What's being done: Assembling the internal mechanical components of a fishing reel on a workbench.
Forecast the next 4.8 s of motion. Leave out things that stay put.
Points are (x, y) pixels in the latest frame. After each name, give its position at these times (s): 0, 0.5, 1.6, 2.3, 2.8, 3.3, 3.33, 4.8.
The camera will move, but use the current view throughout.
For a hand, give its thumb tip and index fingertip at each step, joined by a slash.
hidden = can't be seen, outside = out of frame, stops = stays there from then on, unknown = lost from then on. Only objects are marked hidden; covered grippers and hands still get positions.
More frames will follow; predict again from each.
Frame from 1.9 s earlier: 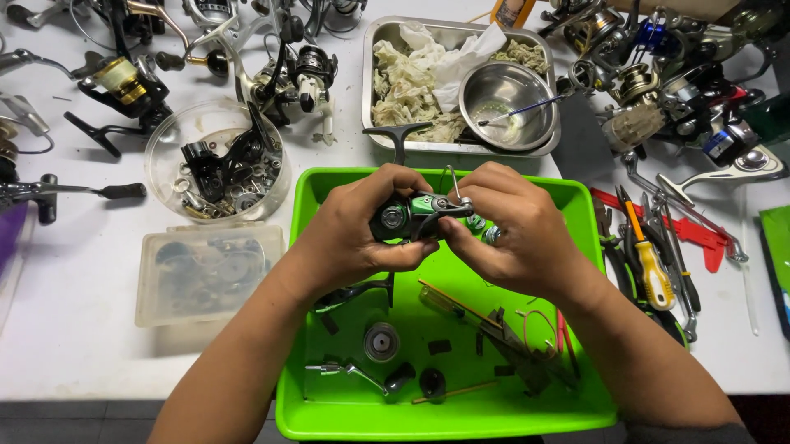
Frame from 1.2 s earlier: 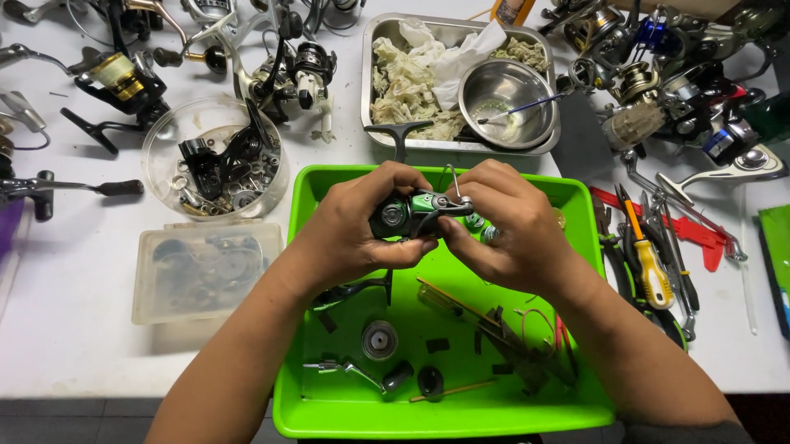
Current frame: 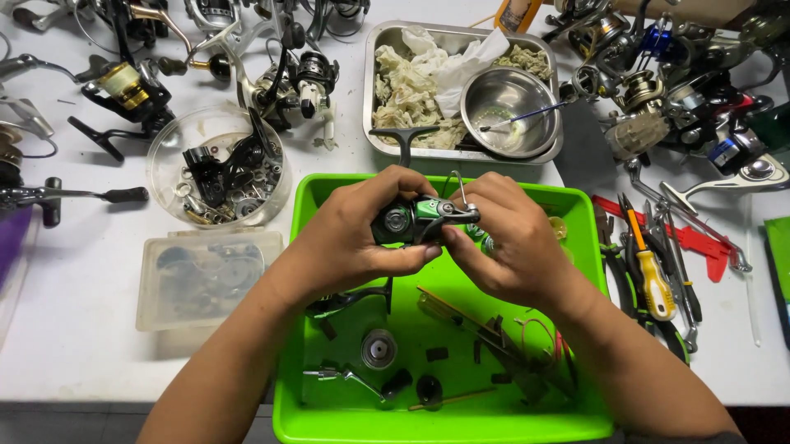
green and black fishing reel body: (399, 221) (412, 208) (404, 214) (404, 214) (405, 215) (404, 213) (403, 213) (394, 205)
black reel rotor with wire bail: (441, 216) (453, 200) (442, 208) (442, 207) (442, 209) (441, 206) (441, 207) (432, 194)
left hand: (432, 253)/(427, 199) (447, 240)/(438, 191) (437, 244)/(431, 193) (437, 244)/(430, 195) (436, 245)/(431, 194) (436, 243)/(430, 193) (436, 243)/(430, 193) (430, 231)/(419, 183)
right hand: (445, 228)/(449, 218) (456, 216)/(468, 199) (448, 225)/(458, 200) (448, 221)/(456, 206) (452, 222)/(456, 205) (447, 221)/(457, 204) (448, 221)/(457, 204) (488, 191)/(489, 193)

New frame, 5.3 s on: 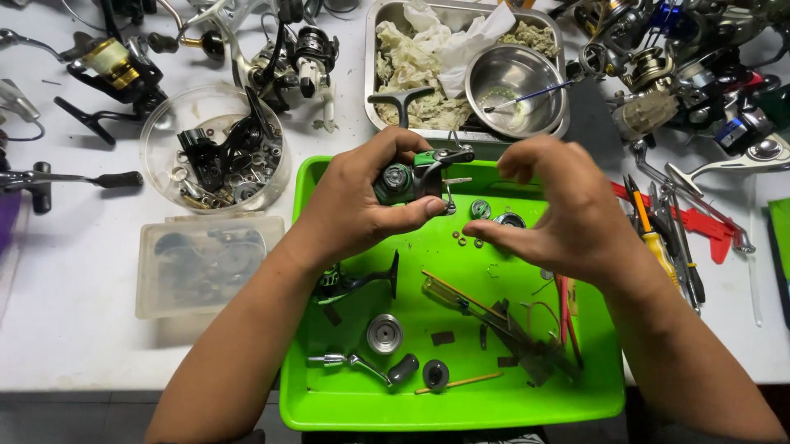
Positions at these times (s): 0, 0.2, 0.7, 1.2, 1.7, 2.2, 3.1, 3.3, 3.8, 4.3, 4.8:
green and black fishing reel body: (397, 180) (402, 186) (394, 168) (375, 146) (341, 128) (353, 130) (366, 132) (370, 133) (405, 155) (417, 163) (421, 164)
black reel rotor with wire bail: (433, 169) (439, 177) (533, 157) (576, 194) (445, 60) (425, 84) stops
left hand: (439, 208)/(424, 160) (442, 217)/(430, 166) (416, 174)/(425, 151) (365, 124)/(379, 121) (316, 107)/(342, 103) (353, 115)/(357, 101) (353, 130)/(370, 108) (359, 131)/(375, 105) (405, 156)/(416, 130) (420, 171)/(429, 143) (423, 174)/(432, 143)
right hand: (465, 237)/(492, 169) (447, 246)/(470, 123) (522, 206)/(562, 103) (574, 232)/(583, 138) (445, 93)/(433, 2) (424, 114)/(419, 85) (421, 244)/(428, 244) (430, 232)/(428, 226) (463, 169)/(459, 156) (460, 172)/(467, 143) (452, 169)/(467, 143)

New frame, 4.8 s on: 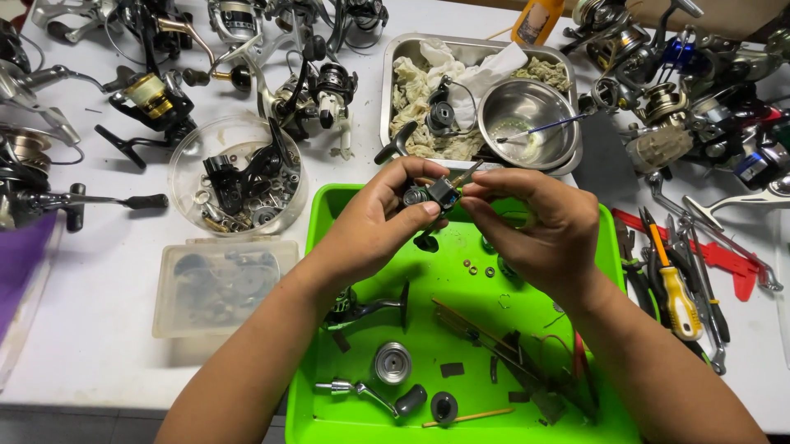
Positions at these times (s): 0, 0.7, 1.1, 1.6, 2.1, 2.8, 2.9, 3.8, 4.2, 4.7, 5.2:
left hand: (434, 206)/(443, 176) (435, 207)/(442, 175) (434, 206)/(442, 174) (431, 200)/(439, 176) (425, 189)/(437, 179) (429, 196)/(441, 179) (431, 195)/(442, 179) (433, 202)/(440, 193) (427, 199)/(440, 190) (420, 199)/(442, 193) (419, 209)/(447, 183)
right hand: (463, 202)/(477, 179) (460, 202)/(474, 180) (459, 203)/(473, 183) (445, 213)/(451, 195) (443, 203)/(444, 201) (441, 201)/(446, 203) (442, 202)/(446, 204) (445, 205)/(446, 202) (440, 200)/(441, 198) (443, 216)/(449, 209) (415, 261)/(445, 230)

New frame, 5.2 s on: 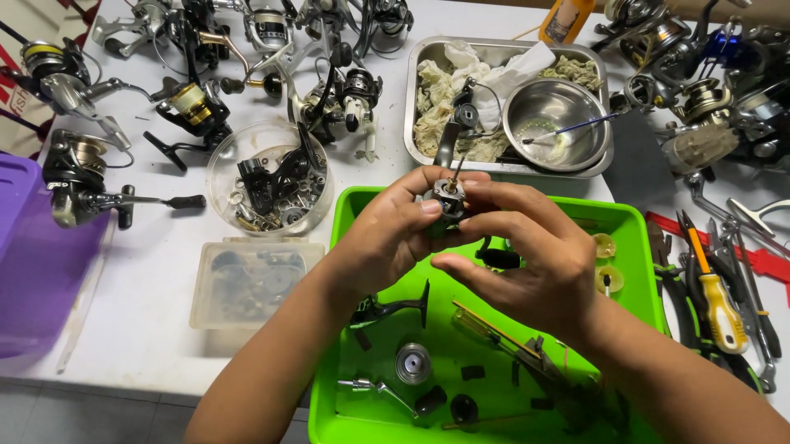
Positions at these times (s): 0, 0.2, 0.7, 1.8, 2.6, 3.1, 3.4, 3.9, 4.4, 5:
left hand: (439, 209)/(468, 183) (451, 222)/(462, 196) (453, 222)/(464, 193) (453, 219)/(462, 192) (445, 217)/(457, 191) (450, 225)/(462, 197) (450, 226)/(462, 197) (450, 214)/(459, 195) (445, 210)/(464, 175) (427, 200)/(466, 181)
right hand: (435, 259)/(465, 229) (446, 237)/(471, 233) (456, 229)/(474, 235) (461, 228)/(480, 233) (459, 233)/(471, 230) (469, 227)/(477, 223) (468, 228)/(475, 221) (466, 220)/(468, 211) (463, 222)/(473, 206) (459, 240)/(463, 225)

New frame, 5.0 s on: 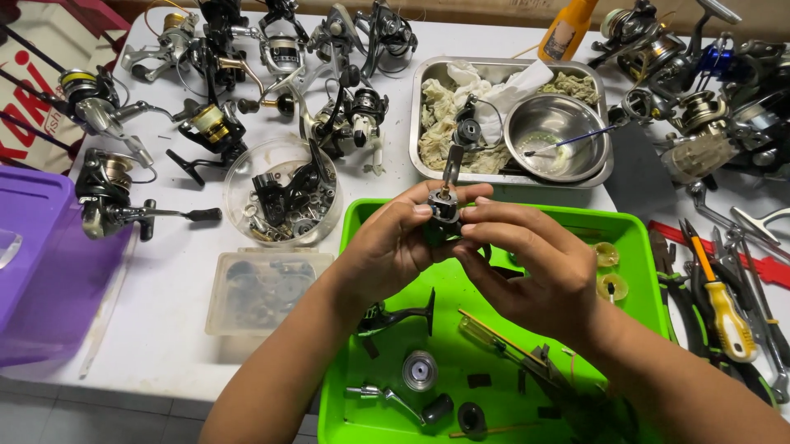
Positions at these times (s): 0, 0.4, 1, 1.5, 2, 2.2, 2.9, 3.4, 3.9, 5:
green and black fishing reel body: (444, 211) (440, 219) (449, 242) (449, 253) (446, 256) (444, 257) (446, 261) (452, 247) (459, 246) (464, 228)
left hand: (432, 210)/(470, 191) (427, 223)/(458, 209) (437, 239)/(458, 220) (446, 248)/(472, 222) (443, 251)/(470, 223) (441, 254)/(473, 226) (438, 256)/(476, 231) (440, 236)/(472, 216) (453, 239)/(478, 211) (459, 232)/(482, 184)
right hand: (462, 247)/(466, 232) (460, 275)/(458, 259) (465, 259)/(490, 231) (448, 276)/(464, 228) (446, 278)/(459, 231) (445, 278)/(459, 235) (441, 285)/(459, 251) (461, 257)/(469, 238) (474, 257)/(479, 250) (487, 223)/(480, 219)

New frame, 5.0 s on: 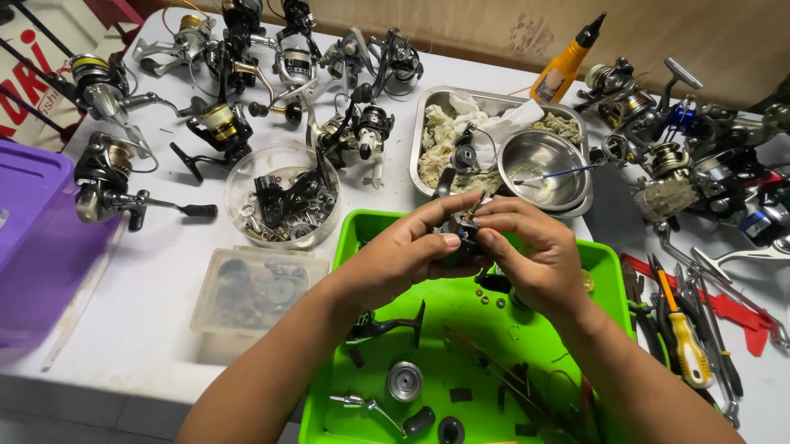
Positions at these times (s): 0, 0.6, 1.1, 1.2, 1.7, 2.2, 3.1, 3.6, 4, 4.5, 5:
green and black fishing reel body: (460, 237) (461, 222) (464, 222) (463, 222) (461, 219) (452, 213) (430, 217) (427, 218) (426, 218) (424, 218) (430, 215)
left hand: (458, 239)/(479, 199) (469, 243)/(475, 195) (471, 249)/(476, 198) (474, 247)/(477, 195) (467, 242)/(474, 193) (440, 225)/(469, 195) (453, 248)/(455, 207) (449, 246)/(450, 207) (444, 249)/(449, 210) (439, 248)/(447, 212) (425, 242)/(445, 207)
right hand: (482, 233)/(475, 230) (485, 236)/(487, 230) (487, 230)/(489, 230) (487, 229)/(491, 230) (494, 230)/(496, 232) (494, 232)/(495, 232) (475, 247)/(479, 246) stops

